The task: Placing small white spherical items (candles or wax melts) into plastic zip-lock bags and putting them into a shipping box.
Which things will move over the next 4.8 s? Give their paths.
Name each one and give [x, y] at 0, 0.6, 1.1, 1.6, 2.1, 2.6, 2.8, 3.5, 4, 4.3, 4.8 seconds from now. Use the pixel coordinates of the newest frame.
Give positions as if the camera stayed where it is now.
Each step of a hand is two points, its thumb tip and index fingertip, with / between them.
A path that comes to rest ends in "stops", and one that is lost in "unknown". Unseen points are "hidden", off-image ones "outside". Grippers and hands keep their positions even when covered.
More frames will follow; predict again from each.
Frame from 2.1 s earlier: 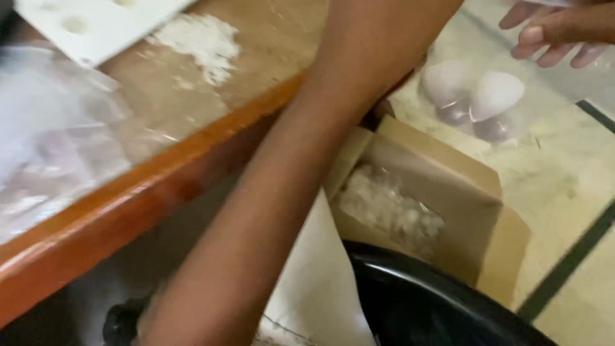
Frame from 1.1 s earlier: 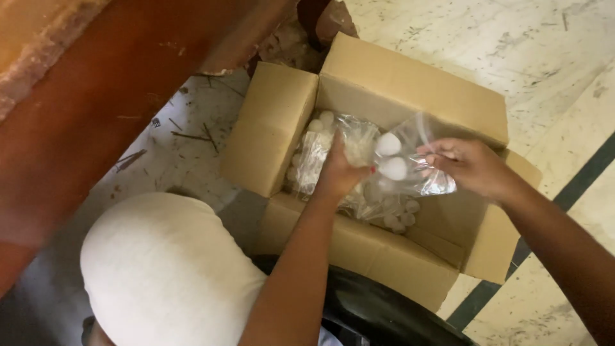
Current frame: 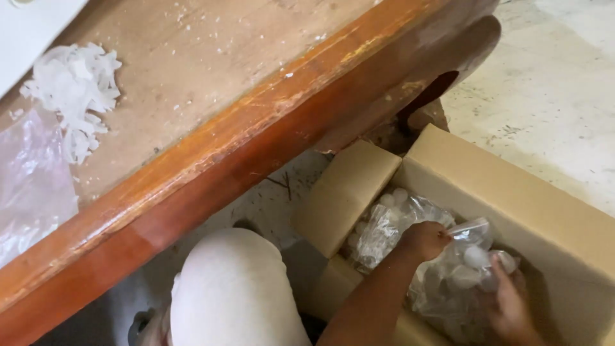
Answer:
filled zip-lock bag of candles: [473, 258] [462, 251] [452, 251] [403, 263] [305, 287] hidden hidden hidden hidden hidden hidden
left hand: [455, 240]/[446, 237] [417, 238]/[433, 230] [416, 255]/[422, 228] [465, 276]/[463, 253] outside outside outside outside outside outside outside
right hand: [498, 258]/[490, 258] [482, 238]/[498, 244] [440, 241]/[459, 230] [459, 243]/[457, 225] outside [237, 310]/[235, 252] [231, 273]/[213, 268] [317, 160]/[306, 151] [65, 167]/[81, 144] outside outside

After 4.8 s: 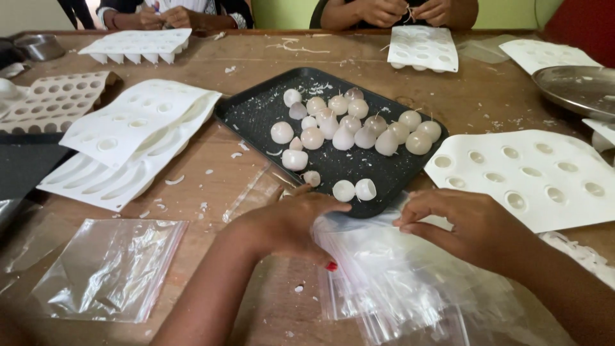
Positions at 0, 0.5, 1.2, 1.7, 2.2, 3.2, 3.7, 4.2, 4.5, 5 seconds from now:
clear zip-lock bag: [375, 245] [381, 213] [365, 187] [369, 175] [371, 169] [293, 121] [242, 101] [228, 94] [242, 123] [225, 125]
black tray: [331, 139] [331, 139] [331, 139] [331, 139] [331, 139] [331, 139] [333, 144] [338, 151] [338, 146] [338, 146]
left hand: [329, 270]/[350, 203] [322, 183]/[323, 179] [359, 180]/[330, 149] [342, 185]/[356, 155] [404, 232]/[421, 203] [240, 142]/[260, 103] [215, 132]/[221, 93] [212, 132]/[214, 95] [227, 139]/[229, 120] [246, 162]/[246, 148]
right hand: [410, 231]/[410, 218] [453, 165]/[472, 147] [397, 185]/[409, 158] [398, 197]/[390, 183] [378, 200]/[373, 162] [388, 189]/[373, 183] [352, 219]/[343, 204] [371, 233]/[361, 224] [431, 186]/[434, 158] [374, 209]/[377, 190]

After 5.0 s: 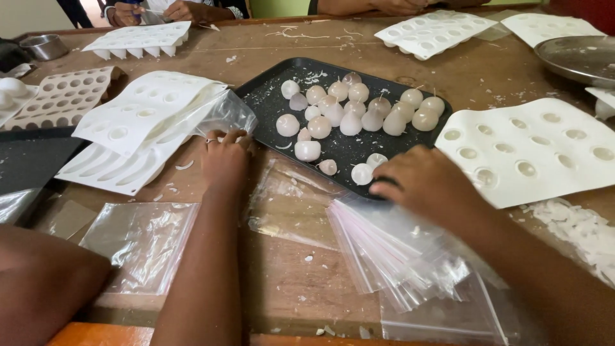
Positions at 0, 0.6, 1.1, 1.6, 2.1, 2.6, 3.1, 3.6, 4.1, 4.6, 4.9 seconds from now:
clear zip-lock bag: [226, 115] [224, 121] [205, 159] [215, 160] [367, 156] [367, 126] [347, 136] [370, 138] [376, 151] [387, 162] [388, 169]
black tray: [338, 127] [333, 133] [324, 146] [309, 151] stops
small white candle: [377, 161] [377, 161] [377, 161] [377, 161] [417, 171] [422, 139] [395, 146] [377, 151] [373, 161] [377, 169] [368, 168]
left hand: [248, 151]/[248, 137] [250, 158]/[249, 145] [258, 179]/[253, 178] [269, 174]/[249, 188] [330, 149]/[355, 133] [332, 156]/[345, 116] [362, 181]/[369, 145] [396, 200]/[413, 170] [403, 219]/[424, 178] [412, 228]/[435, 188] [412, 228]/[435, 189]
right hand: [379, 189]/[382, 171] [381, 207]/[376, 198] [438, 230]/[427, 217] [434, 191]/[424, 185] [407, 171]/[409, 153] [412, 150]/[412, 119] [374, 179]/[375, 150] [381, 162]/[379, 130] [377, 175]/[370, 150] [392, 168]/[379, 163] [391, 186]/[383, 182]

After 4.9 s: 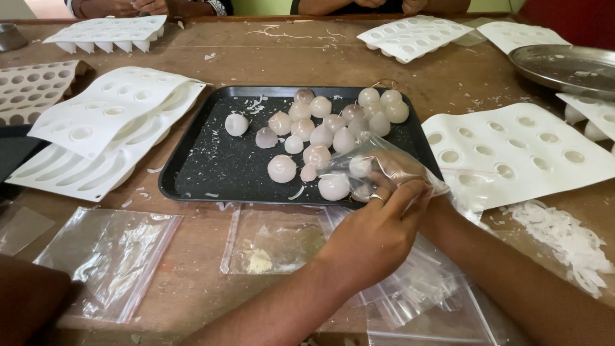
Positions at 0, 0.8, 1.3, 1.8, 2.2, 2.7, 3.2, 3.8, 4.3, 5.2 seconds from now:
clear zip-lock bag: [380, 168] [386, 180] [406, 175] [394, 176] [400, 162] [389, 163] [394, 165] [403, 167] [408, 177] [402, 188]
small white candle: [360, 166] hidden hidden [389, 169] [387, 170] [384, 173] [381, 175] [386, 159] [380, 164] [371, 171]
small white candle: [405, 186] [405, 186] [405, 181] [406, 177] hidden hidden hidden hidden [393, 159] [391, 165]
large pale pink candle: [333, 185] [333, 185] [333, 185] [333, 185] [333, 185] [333, 185] [333, 185] [333, 185] [338, 176] [345, 160]
left hand: [402, 224]/[425, 186] [358, 193]/[374, 165] [366, 193]/[379, 163] [369, 195]/[382, 155] [377, 203]/[399, 159] [378, 202]/[397, 164] [378, 202]/[400, 164] [378, 206]/[398, 178] [368, 192]/[388, 170] [341, 182]/[336, 158]
right hand: [381, 185]/[373, 181] [423, 191]/[412, 188] [420, 189]/[416, 171] [402, 198]/[396, 166] [403, 188]/[399, 171] [386, 187]/[382, 180] [386, 179]/[386, 175] [384, 201]/[381, 200] [425, 204]/[397, 193] [392, 169]/[392, 147]

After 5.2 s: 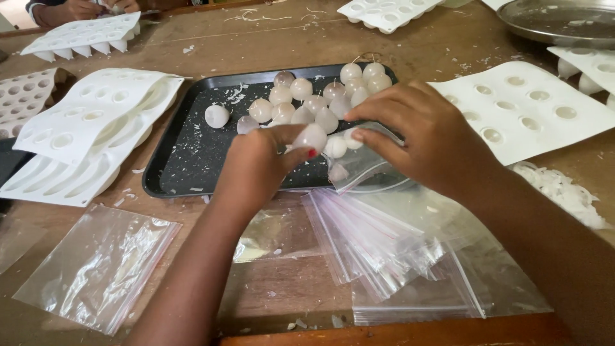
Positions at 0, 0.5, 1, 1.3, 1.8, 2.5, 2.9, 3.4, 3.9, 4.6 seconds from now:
clear zip-lock bag: [367, 161] [377, 161] [362, 156] [367, 156] [351, 138] [352, 135] [352, 137] [354, 138] [353, 150] [365, 161]
small white candle: [334, 147] [334, 147] hidden hidden hidden hidden hidden hidden [324, 140] [335, 141]
small white candle: [354, 138] [354, 138] [350, 142] [351, 143] hidden hidden hidden hidden [342, 130] [353, 132]
large pale pink candle: [310, 138] [379, 83] [400, 130] [399, 139] hidden hidden hidden hidden [361, 144] [371, 147]
left hand: [311, 162]/[306, 137] [348, 160]/[345, 126] [327, 157]/[340, 148] [335, 170]/[349, 139] [341, 173]/[357, 139] [343, 176]/[361, 142] [344, 175]/[361, 139] [343, 173]/[361, 139] [331, 181]/[349, 168] [274, 146]/[278, 126]
right hand: [357, 143]/[355, 120] [377, 115]/[384, 67] [417, 107]/[387, 103] [386, 154]/[391, 128] [365, 165]/[359, 150] [368, 163]/[358, 158] [373, 156]/[368, 152] [384, 164]/[377, 158] [398, 195]/[388, 195] [388, 154]/[382, 142]

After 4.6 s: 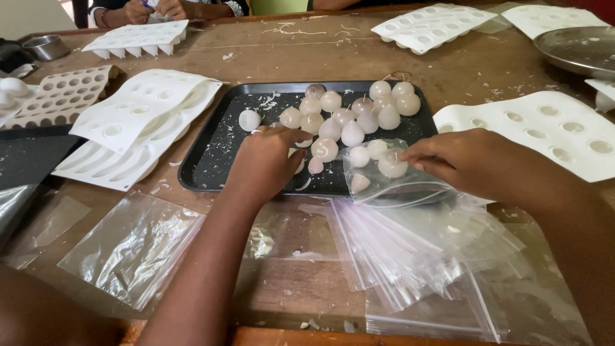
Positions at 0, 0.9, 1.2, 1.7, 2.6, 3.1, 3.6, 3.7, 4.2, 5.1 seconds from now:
clear zip-lock bag: [386, 178] [386, 178] [386, 178] [386, 178] [386, 178] [394, 168] [380, 166] [381, 164] [385, 156] [377, 157]
large white candle: [249, 120] [254, 116] [255, 115] [252, 121] [398, 126] [444, 87] [405, 180] [396, 180] [387, 176] [374, 169]
left hand: [303, 154]/[308, 136] [271, 116]/[261, 123] [252, 118]/[253, 113] [258, 127]/[252, 109] [382, 169]/[370, 132] [354, 181]/[362, 178] [357, 177]/[366, 148] [358, 179]/[367, 148] [353, 182]/[363, 147] [359, 183]/[371, 154]
right hand: [411, 171]/[406, 159] [417, 169]/[407, 155] [398, 175]/[391, 161] [393, 172]/[382, 165] [415, 118]/[400, 112] [474, 72]/[450, 70] [396, 202]/[385, 172] [387, 203]/[379, 170] [376, 182]/[373, 146] [377, 179]/[374, 151]

